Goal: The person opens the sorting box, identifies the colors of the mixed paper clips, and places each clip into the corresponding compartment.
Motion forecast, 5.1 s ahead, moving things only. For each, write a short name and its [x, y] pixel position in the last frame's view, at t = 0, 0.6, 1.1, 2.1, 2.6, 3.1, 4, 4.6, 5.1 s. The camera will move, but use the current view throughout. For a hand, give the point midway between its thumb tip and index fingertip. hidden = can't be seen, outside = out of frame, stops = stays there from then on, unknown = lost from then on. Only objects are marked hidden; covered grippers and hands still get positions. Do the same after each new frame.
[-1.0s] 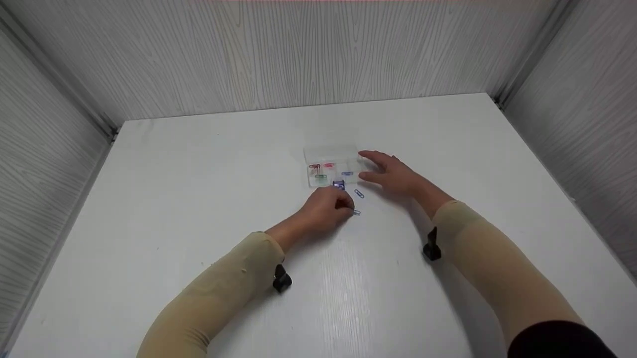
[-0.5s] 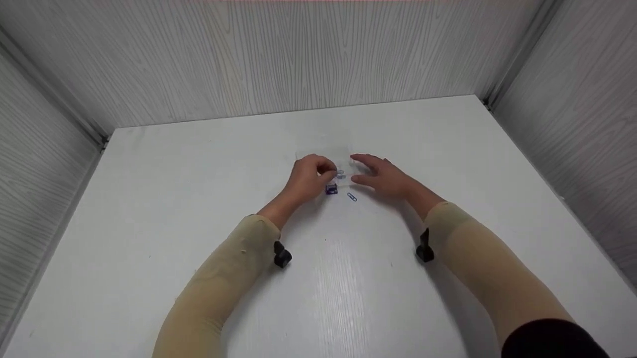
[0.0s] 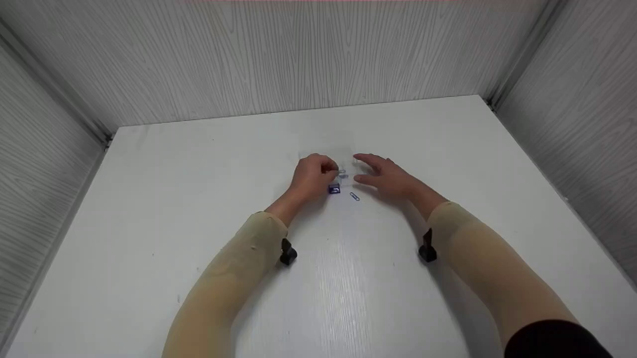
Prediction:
blue paper clip: [354, 196] [354, 196] [356, 197] [353, 203] [348, 208] [351, 213] [350, 209] [346, 184] [343, 168]
left hand: [333, 166] [339, 171] [349, 199] [349, 201] [346, 204] [344, 208] [345, 205] [342, 179] [336, 163]

